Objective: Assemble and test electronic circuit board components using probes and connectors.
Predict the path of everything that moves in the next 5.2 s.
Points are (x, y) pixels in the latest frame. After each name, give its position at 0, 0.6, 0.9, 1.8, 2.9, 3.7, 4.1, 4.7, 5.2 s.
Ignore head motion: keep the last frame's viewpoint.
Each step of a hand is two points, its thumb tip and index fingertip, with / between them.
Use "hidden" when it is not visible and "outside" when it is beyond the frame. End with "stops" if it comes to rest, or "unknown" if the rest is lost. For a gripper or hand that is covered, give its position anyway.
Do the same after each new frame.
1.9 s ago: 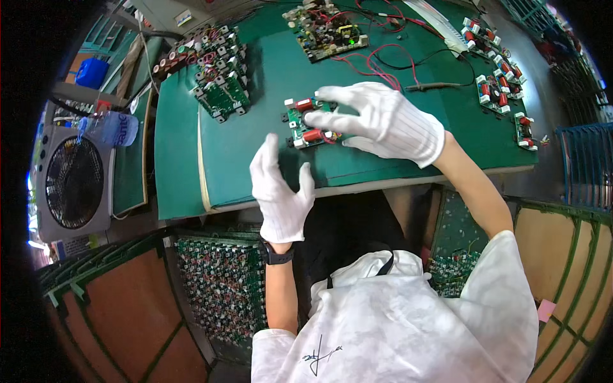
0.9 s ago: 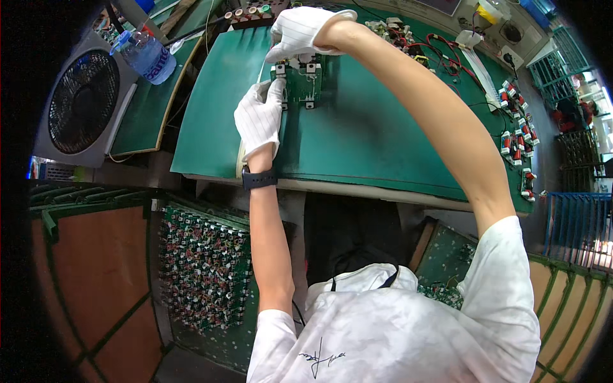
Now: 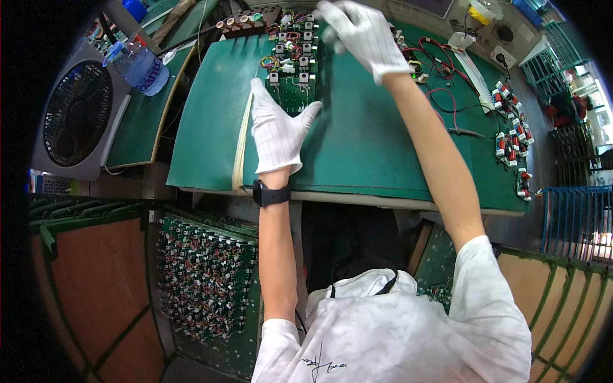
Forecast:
green circuit board with red capacitors: (507, 147) (507, 147) (507, 147) (461, 165) (392, 142) stops
white connector with red wires: (436, 142) (436, 142) (436, 142) hidden (432, 142) (416, 151) (410, 147) stops
left hand: (317, 104)/(252, 79) (313, 102)/(258, 78) (296, 113)/(237, 97) (413, 151)/(424, 153) (370, 129)/(373, 111) (382, 148)/(401, 137) (389, 144)/(402, 131) (396, 144)/(407, 130) (397, 142)/(400, 124)
right hand: (317, 10)/(319, 18) (398, 154)/(396, 145) (488, 167)/(487, 162) (443, 187)/(491, 158) (437, 138)/(440, 122) (424, 158)/(423, 145) (419, 153)/(420, 144) stops

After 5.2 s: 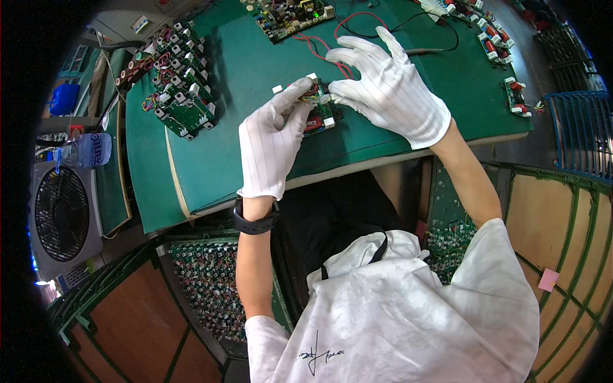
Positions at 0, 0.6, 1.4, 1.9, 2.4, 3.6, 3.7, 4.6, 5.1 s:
gray test probe with black cable: (422, 51) (422, 51) (422, 51) (404, 55) (411, 43) (349, 65) (347, 62) (346, 62) (356, 70)
red test lead with clip: (356, 15) (356, 15) (356, 15) (356, 15) outside (282, 51) (278, 48) (268, 50) (278, 52)
left hand: (306, 105)/(305, 81) (311, 101)/(304, 77) (294, 90)/(289, 84) (279, 116)/(273, 95) (379, 42)/(363, 41) (284, 117)/(280, 111) (279, 117)/(274, 108) (287, 117)/(282, 104) (297, 119)/(292, 108)
right hand: (344, 99)/(339, 89) (338, 94)/(338, 87) (323, 107)/(332, 96) (399, 67)/(402, 40) (419, 48)/(415, 36) (344, 61)/(335, 56) (341, 59)/(331, 55) (340, 66)/(334, 63) (351, 68)/(344, 63)

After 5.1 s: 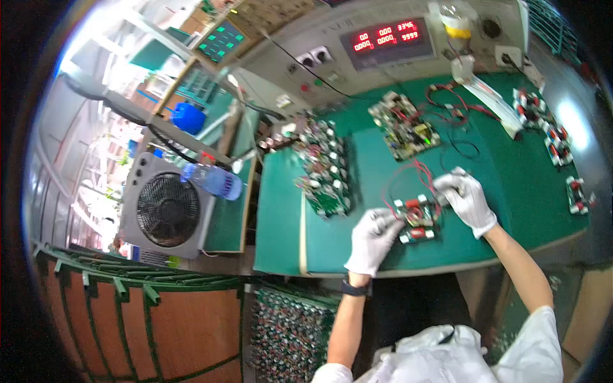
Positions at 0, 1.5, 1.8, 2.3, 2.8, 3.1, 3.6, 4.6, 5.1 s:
gray test probe with black cable: (445, 191) (445, 194) (450, 213) (445, 210) (449, 220) (450, 190) (396, 168) (429, 197) (407, 211)
red test lead with clip: (395, 175) (395, 185) (412, 183) (409, 174) (406, 187) (403, 179) (375, 193) (387, 198) (379, 203)
left hand: (401, 224)/(398, 215) (396, 221)/(395, 214) (388, 218)/(385, 210) (385, 214)/(383, 208) (397, 226)/(394, 216) (386, 221)/(385, 212) (386, 220)/(384, 214) (389, 222)/(387, 212) (384, 224)/(386, 216)
right hand: (443, 187)/(438, 183) (449, 185)/(441, 180) (454, 210)/(449, 205) (442, 215)/(437, 206) (449, 224)/(444, 220) (456, 184)/(450, 177) (394, 187)/(385, 184) (416, 212)/(407, 206) (409, 231)/(394, 223)

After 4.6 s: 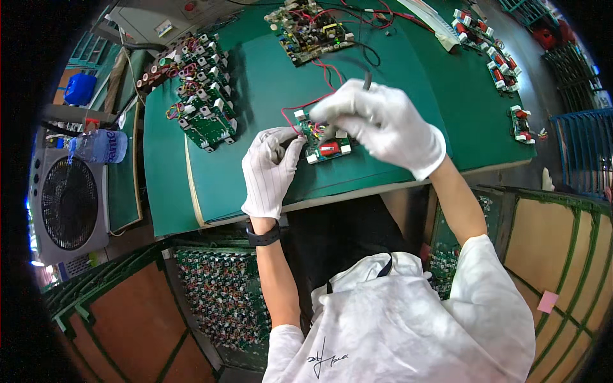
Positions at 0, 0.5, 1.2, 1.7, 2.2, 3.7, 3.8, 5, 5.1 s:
gray test probe with black cable: (352, 103) (321, 124) (325, 127) (322, 127) (324, 135) hidden hidden (395, 97) (403, 92)
red test lead with clip: (291, 108) (285, 117) (300, 105) (299, 106) (302, 110) hidden hidden (287, 110) (354, 85)
left hand: (298, 142)/(294, 130) (291, 144)/(293, 134) (302, 144)/(303, 128) (302, 145)/(302, 129) (308, 150)/(304, 133) (279, 148)/(281, 140) (276, 151)/(279, 142) (309, 132)/(308, 122) (357, 123)/(358, 108)
right hand: (335, 124)/(322, 116) (326, 150)/(304, 141) (333, 142)/(313, 140) (331, 142)/(308, 138) (333, 150)/(310, 148) (302, 157)/(293, 140) (300, 159)/(287, 143) (387, 96)/(373, 78) (414, 70)/(394, 60)

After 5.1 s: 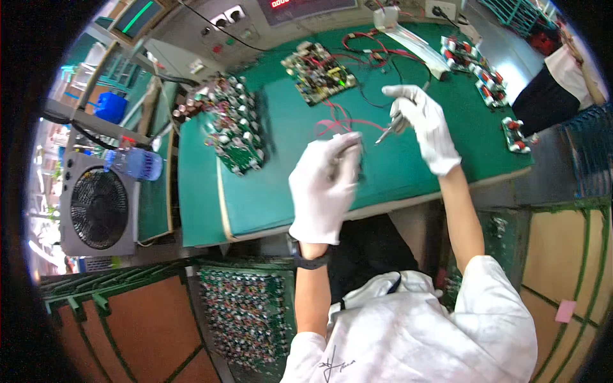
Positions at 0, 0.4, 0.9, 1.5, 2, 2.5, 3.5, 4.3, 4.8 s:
green circuit board with red capacitors: (333, 159) (333, 159) (336, 164) (336, 162) (338, 163) (340, 161) (304, 168) (250, 169) (248, 170)
white connector with red wires: hidden (348, 161) (348, 154) (347, 145) (348, 140) (364, 136) (363, 153) stops
gray test probe with black cable: (394, 124) (431, 121) stops
red test lead with clip: (354, 122) (387, 149) (393, 111) stops
row of stacked green circuit boards: (231, 108) (231, 108) (231, 108) (231, 108) (231, 108) (231, 108) (231, 108) (231, 108) (234, 122)
left hand: (357, 150)/(356, 139) (431, 195)/(426, 184) (326, 169)/(342, 153) (320, 159)/(331, 141) (330, 156)/(337, 147) (331, 158)/(339, 147) (304, 182)/(274, 154) (242, 166)/(221, 168) (249, 160)/(226, 146)
right hand: (401, 104)/(385, 97) (432, 108)/(426, 108) (352, 161)/(344, 143) (342, 155)/(345, 138) (348, 151)/(346, 138) (365, 137)/(365, 131) (301, 151)/(296, 146) (227, 132)/(226, 118) (249, 130)/(263, 119)

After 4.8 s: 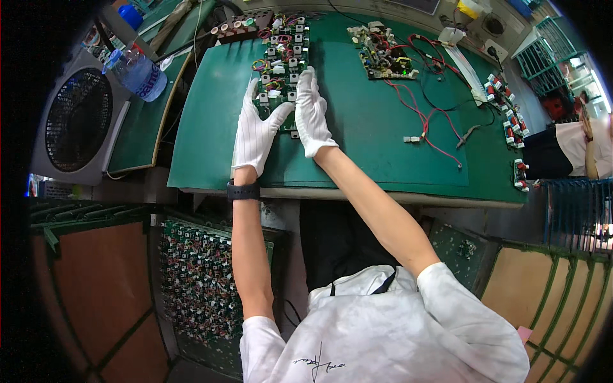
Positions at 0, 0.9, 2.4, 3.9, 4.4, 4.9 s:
green circuit board with red capacitors: (280, 90) (290, 90) stops
green circuit board with red capacitors: (279, 114) (291, 111) stops
left hand: (294, 102)/(264, 79) (241, 70)/(267, 68) (255, 94)/(261, 66) (271, 118)/(262, 101) (270, 116)/(263, 99) (267, 114)/(264, 102)
right hand: (305, 71)/(310, 69) (288, 123)/(313, 96) (317, 88)/(328, 75) (304, 114)/(315, 94) (307, 117)/(318, 107) (309, 114)/(317, 111)

